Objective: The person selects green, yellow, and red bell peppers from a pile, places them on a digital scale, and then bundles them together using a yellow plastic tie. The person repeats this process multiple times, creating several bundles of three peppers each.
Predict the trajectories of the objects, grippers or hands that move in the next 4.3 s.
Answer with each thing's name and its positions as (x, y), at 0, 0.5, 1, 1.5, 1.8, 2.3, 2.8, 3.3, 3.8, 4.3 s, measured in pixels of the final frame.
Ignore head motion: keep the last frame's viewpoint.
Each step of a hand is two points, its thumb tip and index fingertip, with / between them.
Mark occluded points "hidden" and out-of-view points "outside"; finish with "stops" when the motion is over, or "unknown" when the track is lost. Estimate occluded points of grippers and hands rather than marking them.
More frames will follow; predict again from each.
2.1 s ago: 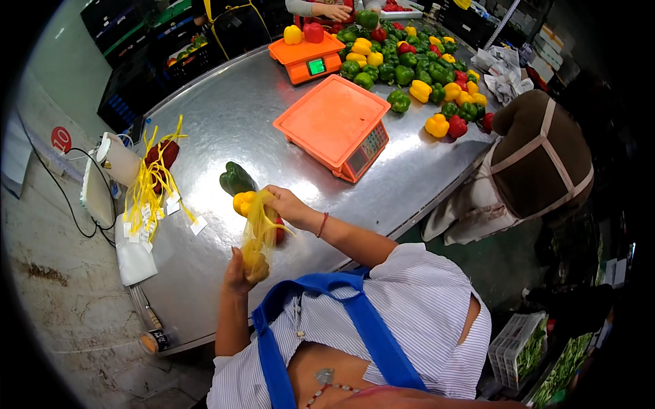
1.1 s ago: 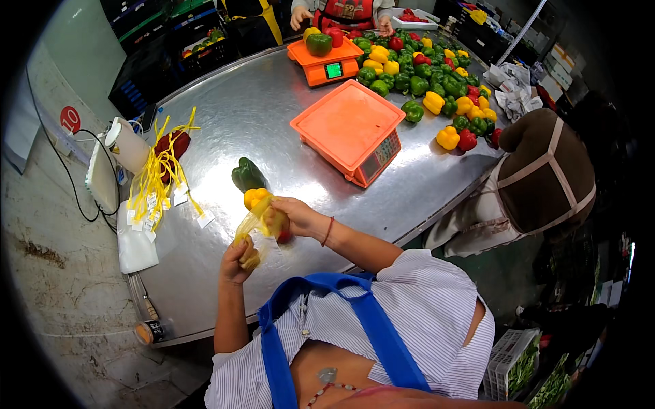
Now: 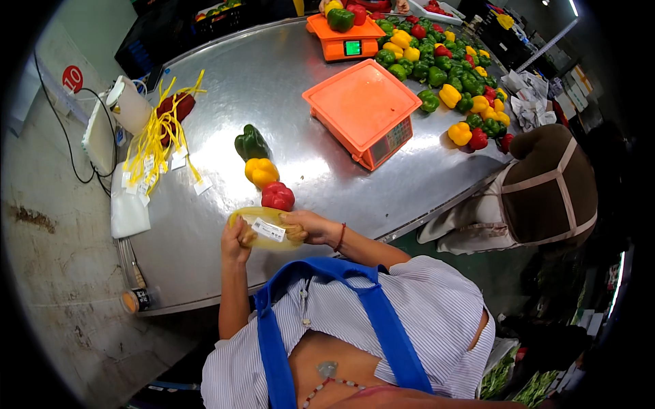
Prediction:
yellow mesh bag with white label: (265, 228) (289, 238) (280, 203) (282, 211) (275, 199) (263, 172) (263, 178) (269, 180) (262, 167) (245, 136)
red bell pepper: (277, 197) (277, 197) (277, 197) (277, 203) (267, 190) (255, 165) (256, 166) (262, 169) (256, 160) (228, 121)
yellow bell pepper: (261, 172) (261, 172) (261, 172) (261, 172) (261, 172) (261, 172) (261, 172) (259, 178) (240, 159) (237, 138)
left hand: (240, 215)/(244, 216) (267, 231)/(267, 233) (261, 198)/(262, 200) (266, 210)/(267, 209) (256, 192)/(259, 190) (244, 171)/(246, 167) (245, 176)/(246, 171) (253, 178)/(255, 177) (241, 165)/(245, 164) (230, 140)/(229, 140)
right hand: (282, 211)/(278, 221) (304, 224)/(300, 228) (294, 187)/(292, 189) (292, 192)/(288, 194) (287, 181)/(281, 182) (280, 155)/(279, 155) (274, 160)/(274, 163) (280, 162)/(278, 165) (262, 151)/(262, 156) (254, 118)/(259, 124)

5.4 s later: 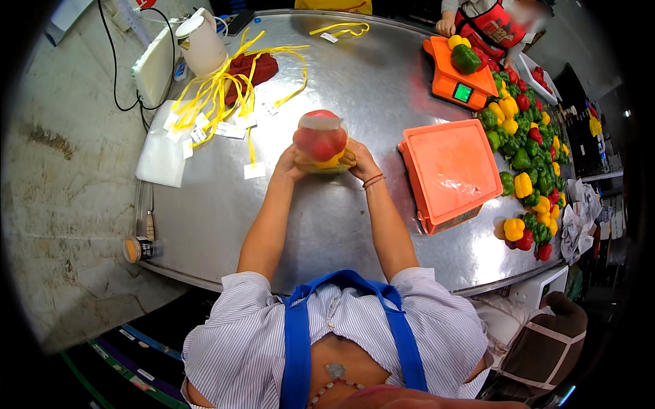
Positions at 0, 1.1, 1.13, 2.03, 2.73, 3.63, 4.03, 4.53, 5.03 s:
yellow mesh bag with white label: (322, 148) (316, 148) (316, 147) (310, 146) (286, 205) (234, 166) (284, 182) (303, 201) (302, 201)
red bell pepper: (320, 135) (307, 128) (307, 128) (316, 230) hidden (216, 226) (238, 217) (243, 208) hidden
yellow bell pepper: (325, 156) (325, 148) (325, 149) (337, 370) (266, 396) (203, 242) (253, 221) (281, 213) (285, 208)
green bell pepper: (329, 167) (325, 168) (325, 169) outside outside (212, 196) (285, 190) (315, 201) (318, 199)
left hand: (301, 137)/(314, 137) (309, 150)/(312, 151) (309, 150)/(312, 151) (249, 114)/(266, 95) (255, 126)/(250, 108) (222, 173)/(238, 173) (257, 185)/(254, 181) (282, 229)/(277, 184) (272, 231)/(275, 185)
right hand: (347, 137)/(337, 140) (341, 144)/(339, 156) (341, 144)/(339, 157) (366, 128)/(368, 118) (258, 154)/(268, 149) (278, 69)/(269, 79) (341, 135)/(338, 143) (381, 185)/(376, 186) (375, 177)/(368, 175)

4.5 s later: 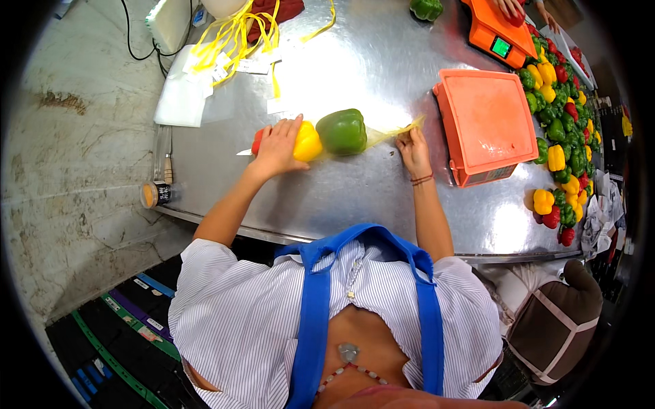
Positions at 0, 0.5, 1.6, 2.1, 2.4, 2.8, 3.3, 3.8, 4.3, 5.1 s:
yellow bell pepper: (303, 141) (300, 142) (299, 141) (306, 142) (316, 142) (319, 142) (300, 132) (303, 130) (298, 132) (305, 137)
green bell pepper: (342, 132) (341, 134) (353, 136) (359, 132) (349, 138) (350, 139) (352, 139) (355, 144) (350, 144) (351, 138)
left hand: (305, 167)/(301, 117) (294, 168)/(299, 119) (294, 165)/(291, 123) (297, 163)/(300, 121) (323, 159)/(328, 120) (324, 158)/(329, 126) (339, 166)/(361, 118) (342, 161)/(365, 123) (341, 164)/(363, 121) (317, 141)/(330, 107)
right hand: (413, 127)/(408, 128) (407, 118)/(400, 115) (302, 160)/(297, 124) (319, 162)/(310, 119) (359, 160)/(355, 116) (364, 157)/(357, 121) (355, 156)/(354, 122) (365, 159)/(366, 127) (361, 142)/(365, 141) (381, 136)/(378, 140)

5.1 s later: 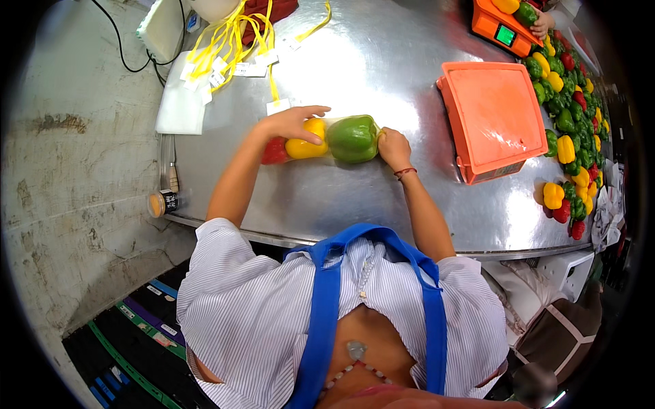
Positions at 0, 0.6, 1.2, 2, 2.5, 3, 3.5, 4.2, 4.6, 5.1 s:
yellow mesh bag with white label: (330, 141) (331, 145) (332, 144) (330, 139) (329, 135) (328, 139) (330, 141) (323, 144) (311, 138) (317, 131)
red bell pepper: (273, 149) (272, 153) (270, 152) (269, 149) (269, 146) (268, 146) (266, 146) (264, 146) (264, 143) (270, 132)
green bell pepper: (353, 139) (352, 142) (349, 141) (350, 135) (349, 131) (348, 138) (350, 139) (350, 142) (341, 134) (346, 128)
left hand: (317, 145)/(329, 109) (329, 161)/(337, 118) (327, 157)/(334, 113) (327, 152)/(330, 115) (328, 148)/(335, 109) (328, 157)/(337, 110) (338, 163)/(354, 118) (342, 167)/(360, 125) (372, 162)/(382, 130) (384, 135)/(380, 131)
right hand: (383, 134)/(381, 139) (383, 139)/(383, 141) (367, 159)/(349, 126) (355, 158)/(363, 111) (349, 144)/(371, 112) (352, 149)/(369, 116) (352, 149)/(363, 120) (375, 145)/(370, 136) (375, 139)/(376, 139) (387, 137)/(383, 132)

